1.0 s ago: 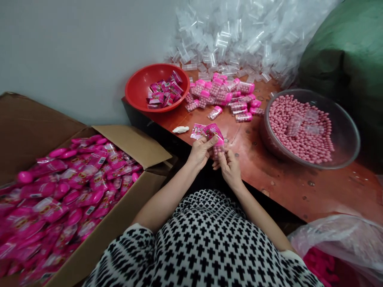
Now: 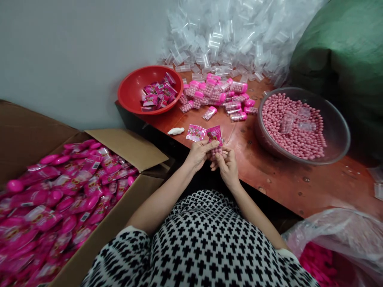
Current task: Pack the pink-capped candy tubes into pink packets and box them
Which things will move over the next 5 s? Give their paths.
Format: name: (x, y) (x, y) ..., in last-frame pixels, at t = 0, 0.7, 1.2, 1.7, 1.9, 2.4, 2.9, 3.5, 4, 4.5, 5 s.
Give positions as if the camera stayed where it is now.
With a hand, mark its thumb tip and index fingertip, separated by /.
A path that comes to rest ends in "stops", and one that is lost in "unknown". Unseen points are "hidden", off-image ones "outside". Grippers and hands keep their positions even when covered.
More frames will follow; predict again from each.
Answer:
pink-capped candy tube: (216, 154) (217, 151) (213, 149) (217, 145) (213, 145) hidden hidden hidden hidden hidden hidden
pink printed packet: (214, 136) (217, 149) (208, 131) (216, 137) (211, 138) hidden hidden hidden hidden hidden hidden
pink-capped candy tube: (209, 113) (209, 113) (209, 113) (209, 113) (209, 113) (209, 113) (209, 113) (209, 113) (208, 111) (209, 150) (214, 150)
pink printed packet: hidden hidden hidden hidden hidden hidden (197, 130) (199, 144) (185, 140) (201, 137) (210, 132)
left hand: (220, 143)/(218, 147) (221, 156)/(215, 161) (210, 137)/(212, 143) (219, 144)/(217, 146) (218, 145)/(216, 147) (129, 149)/(137, 136) (199, 137)/(201, 135) (201, 141)/(202, 146) (187, 137)/(186, 142) (197, 130)/(198, 134) (213, 135)/(211, 139)
right hand: (218, 153)/(220, 150) (219, 137)/(222, 142) (213, 156)/(216, 154) (217, 151)/(222, 153) (214, 150)/(219, 151) (213, 144)/(214, 147) (211, 142)/(213, 145) (202, 129)/(205, 130) (206, 113)/(211, 113) (208, 152)/(211, 148) (212, 151)/(216, 147)

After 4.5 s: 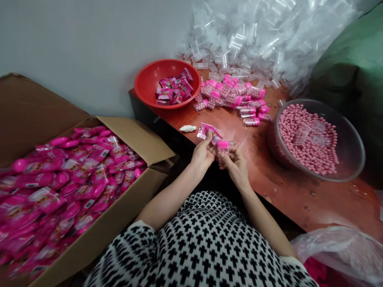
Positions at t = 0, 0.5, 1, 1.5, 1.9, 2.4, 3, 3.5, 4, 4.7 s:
pink-capped candy tube: (223, 152) (227, 153) (229, 152) (228, 152) (230, 152) (229, 150) (228, 154) (233, 152) (240, 151) (234, 155)
pink printed packet: (214, 138) (226, 135) (229, 133) (227, 133) (229, 135) (228, 135) (227, 138) (229, 137) (248, 139) (233, 139)
left hand: (212, 131)/(212, 135) (230, 138)/(226, 142) (235, 140)/(230, 144) (235, 140)/(231, 145) (235, 143)/(230, 150) (235, 143)/(231, 149) (230, 145)/(229, 151) (229, 144)/(232, 149) (236, 144)/(236, 145) (237, 145)/(235, 154)
right hand: (221, 154)/(224, 150) (226, 154)/(229, 150) (228, 154)/(236, 144) (227, 154)/(237, 141) (229, 154)/(238, 143) (228, 155)/(237, 143) (226, 157)/(235, 145) (236, 154)/(237, 145) (235, 156)/(232, 155) (231, 156)/(227, 160)

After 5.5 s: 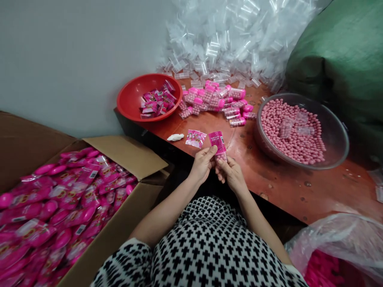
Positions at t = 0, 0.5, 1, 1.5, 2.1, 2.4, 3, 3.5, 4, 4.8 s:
pink printed packet: (217, 143) (214, 142) (216, 145) (219, 147) (216, 150) (216, 152) hidden hidden hidden hidden
pink-capped candy tube: (238, 122) (238, 122) (238, 122) (238, 122) (238, 122) (238, 122) (238, 122) (238, 122) (238, 122) (235, 133)
pink printed packet: hidden hidden hidden hidden hidden hidden hidden (196, 135) (207, 142) (205, 150)
left hand: (217, 146)/(219, 155) (221, 147)/(219, 156) (221, 152)/(221, 159) (224, 153)/(224, 159) (223, 153)/(220, 161) (223, 155)/(220, 160) (131, 156)/(137, 143) (200, 144)/(202, 141) (207, 148)/(205, 141) (209, 150)/(206, 154)
right hand: (218, 160)/(218, 164) (217, 158)/(217, 163) (218, 160)/(217, 164) (219, 160)/(219, 164) (221, 163)/(218, 164) (221, 163)/(223, 161) (213, 155)/(214, 158) (211, 155)/(211, 159) (209, 141)/(214, 134) (232, 134)/(230, 132)

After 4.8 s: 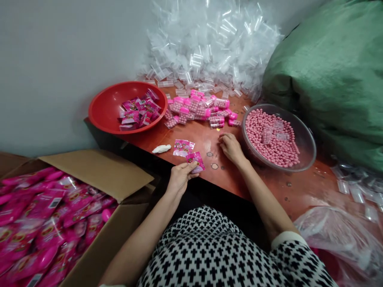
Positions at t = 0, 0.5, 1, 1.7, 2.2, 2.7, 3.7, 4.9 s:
pink-capped candy tube: (224, 142) (223, 150) (209, 168) (209, 168) (211, 168) (211, 166) hidden hidden
pink printed packet: (195, 162) (190, 160) (195, 155) (202, 153) (207, 151) (208, 156) hidden hidden
left hand: (200, 161)/(197, 165) (188, 154)/(189, 157) (193, 152)/(194, 155) (210, 158)/(206, 162) (215, 161)/(213, 165) (215, 165)/(212, 167) (163, 150)/(164, 146) (195, 158)/(196, 157)
right hand: (221, 142)/(218, 140) (221, 153)/(221, 153) (208, 171)/(208, 170) (208, 172)/(210, 171) (211, 171)/(211, 170) (215, 173)/(217, 168) (209, 167)/(210, 171) (198, 154)/(202, 146)

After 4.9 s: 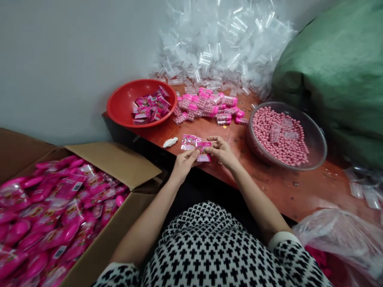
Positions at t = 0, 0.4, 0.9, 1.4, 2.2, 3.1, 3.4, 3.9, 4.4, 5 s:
pink-capped candy tube: (224, 121) (221, 119) (221, 142) (220, 149) (215, 162) (218, 161) (216, 160) (216, 159) (207, 162) hidden
pink printed packet: (203, 151) (201, 151) (196, 151) (194, 151) (205, 149) (210, 144) (208, 143) (213, 150) (202, 154) hidden
pink-capped candy tube: (224, 116) (226, 125) (230, 137) (231, 139) stops
left hand: (201, 152)/(202, 152) (202, 153)/(201, 155) (195, 150)/(196, 151) (192, 147)/(193, 149) (206, 149)/(206, 152) (217, 151)/(214, 156) (216, 151)/(214, 154) (219, 158)/(218, 161) (212, 162)/(211, 164) (183, 150)/(180, 143)
right hand: (204, 148)/(208, 141) (215, 123)/(218, 118) (232, 142)/(227, 136) (220, 150)/(224, 147) (215, 162)/(219, 159) (216, 160)/(222, 157) (217, 164)/(219, 157) (218, 162)/(221, 160) (212, 164)/(216, 163) (213, 160)/(214, 161)

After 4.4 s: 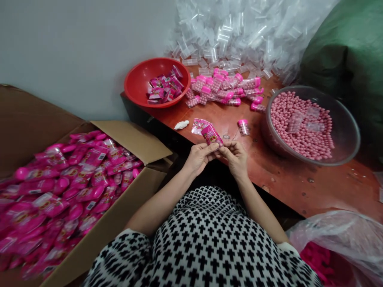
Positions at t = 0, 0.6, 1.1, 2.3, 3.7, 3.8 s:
pink-capped candy tube: (244, 128) (244, 128) (244, 128) (244, 125) (224, 146) (224, 145)
pink printed packet: hidden hidden (207, 126) (201, 137) (221, 125) (220, 125)
left hand: (221, 145)/(220, 147) (193, 132)/(190, 124) (207, 132)/(209, 127) (201, 134)/(199, 137) (224, 131)/(222, 137) (225, 131)/(220, 139)
right hand: (221, 147)/(225, 147) (222, 143)/(223, 145) (219, 131)/(222, 127) (244, 126)/(248, 127) (223, 146)/(226, 147) (224, 145)/(226, 148)

